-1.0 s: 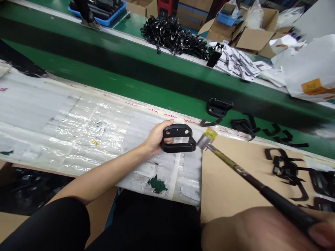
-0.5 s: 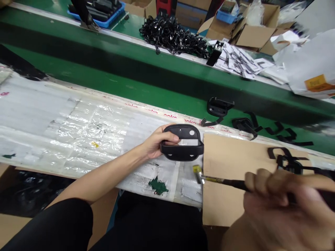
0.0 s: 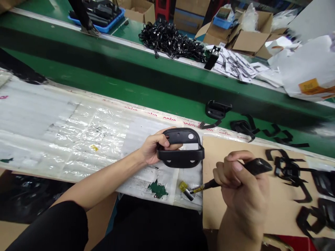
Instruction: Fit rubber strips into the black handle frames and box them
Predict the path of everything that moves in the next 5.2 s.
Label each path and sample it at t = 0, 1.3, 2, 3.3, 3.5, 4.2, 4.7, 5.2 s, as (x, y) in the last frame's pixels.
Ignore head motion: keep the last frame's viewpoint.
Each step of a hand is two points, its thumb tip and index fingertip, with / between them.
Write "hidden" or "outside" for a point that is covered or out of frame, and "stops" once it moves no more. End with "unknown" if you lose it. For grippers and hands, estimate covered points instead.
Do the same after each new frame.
hammer with yellow tip and black grip: (215, 183) (222, 193) hidden (209, 173) (207, 171) (194, 170) (193, 172) (197, 165)
black plastic handle frame: (181, 148) (174, 146) (174, 141) (170, 148) (178, 148) (176, 137) stops
left hand: (169, 146)/(175, 138) (176, 149)/(155, 148) (179, 162)/(182, 136) (177, 144)/(183, 131) (178, 140)/(175, 138) (180, 132)/(168, 137) (178, 132)/(170, 138) (180, 132)/(169, 141)
right hand: (232, 159)/(231, 160) (247, 185)/(238, 192) unknown

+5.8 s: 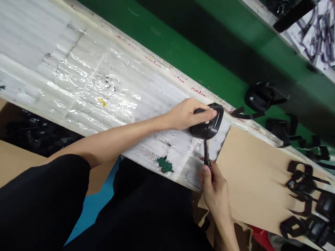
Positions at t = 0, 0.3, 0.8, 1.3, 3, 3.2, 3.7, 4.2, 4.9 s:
hammer with yellow tip and black grip: (207, 157) (257, 164) (261, 164) (262, 168) (219, 147) stops
black plastic handle frame: (207, 121) (207, 120) (207, 121) (207, 122) (200, 92) (205, 92) (217, 94) (202, 118) (210, 141)
right hand: (209, 165)/(204, 159) (235, 174)/(225, 163) (236, 174)/(225, 161) (235, 176)/(223, 163) (202, 116)/(207, 100) (207, 111)/(209, 107) (222, 112)/(224, 108) (241, 111)/(229, 95) (229, 111)/(220, 119)

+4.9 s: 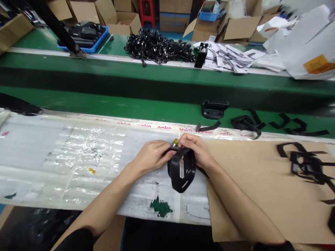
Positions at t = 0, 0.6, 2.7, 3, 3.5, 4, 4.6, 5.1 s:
black plastic handle frame: (182, 168) (176, 154) hidden hidden hidden hidden hidden hidden
black plastic handle frame: (215, 109) (215, 109) (215, 109) (215, 109) (215, 109) (211, 106) (176, 129) (164, 146)
black rubber strip: (208, 128) (208, 128) (208, 128) (208, 128) (207, 129) (214, 105) (176, 157) (182, 142)
left hand: (173, 151)/(168, 156) (172, 140)/(174, 153) unknown
right hand: (179, 140)/(181, 146) (185, 135)/(183, 142) (291, 235)/(288, 243) (332, 233)/(305, 222) (217, 128)/(213, 125) (221, 108)/(217, 101) (189, 148)/(180, 136) (182, 139)/(185, 141)

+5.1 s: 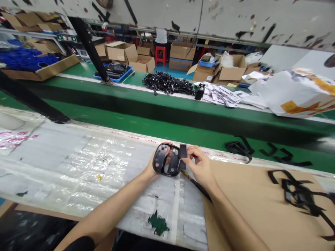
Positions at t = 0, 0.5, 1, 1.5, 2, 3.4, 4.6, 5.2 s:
black plastic handle frame: (166, 160) (170, 161) (176, 162) (176, 164) (174, 165) (176, 160) (183, 160) (170, 164)
black rubber strip: (183, 156) (175, 158) (178, 161) (183, 163) (179, 166) (175, 161) (182, 160) (171, 164)
left hand: (171, 147)/(171, 146) (173, 152)/(172, 150) (175, 152)/(173, 151) (177, 157)/(175, 153) (174, 155)/(176, 152) unknown
right hand: (183, 154)/(185, 156) (178, 155)/(179, 154) (181, 157)/(178, 145) (189, 155)/(185, 152) (186, 155)/(180, 153) (175, 170)/(179, 142) (177, 166)/(179, 143) (165, 174)/(171, 145)

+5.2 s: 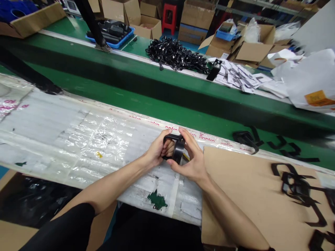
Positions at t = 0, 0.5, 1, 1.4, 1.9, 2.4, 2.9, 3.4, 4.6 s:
hammer with yellow tip and black grip: (192, 165) (192, 165) (192, 165) (192, 165) (215, 176) (189, 177) (208, 170) (201, 172) (185, 181)
black plastic handle frame: (174, 149) (185, 151) (186, 151) (173, 141) (171, 143) (176, 148) stops
left hand: (172, 128)/(164, 147) (183, 153)/(175, 155) (181, 149)/(178, 145) (169, 123)/(162, 140) (170, 125)/(161, 140) (177, 133)/(167, 148) stops
right hand: (169, 159)/(178, 129) (175, 163)/(187, 131) (174, 164)/(190, 130) (188, 165)/(194, 148) (211, 175)/(205, 175) (191, 182)/(184, 180) (206, 183)/(198, 187) (197, 182)/(191, 192) (189, 191)/(184, 198)

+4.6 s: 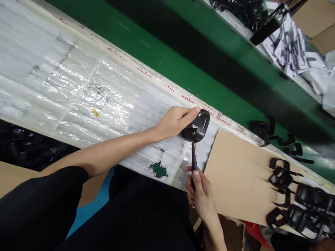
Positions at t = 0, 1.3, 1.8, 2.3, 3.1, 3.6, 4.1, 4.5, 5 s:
hammer with yellow tip and black grip: (194, 160) (246, 152) (260, 147) (223, 158) (248, 173) (228, 164) (204, 161) (232, 162) (205, 161)
black plastic handle frame: (196, 125) (189, 137) (221, 134) (194, 123) (197, 126) (195, 125) (194, 124) (178, 110) (191, 120)
left hand: (203, 107)/(183, 123) (201, 109)/(176, 120) (205, 160)/(202, 143) (201, 108)/(179, 119) (210, 115)/(187, 127) (209, 112)/(185, 124) (208, 102)/(184, 119) (175, 65)/(170, 103) (202, 101)/(179, 114)
right hand: (195, 169)/(185, 172) (213, 160)/(208, 152) (219, 143)/(214, 152) (215, 168)/(201, 160) (225, 181)/(208, 177) (215, 176)/(198, 179) (205, 172)/(196, 174) (221, 170)/(210, 164) (202, 173)/(196, 162)

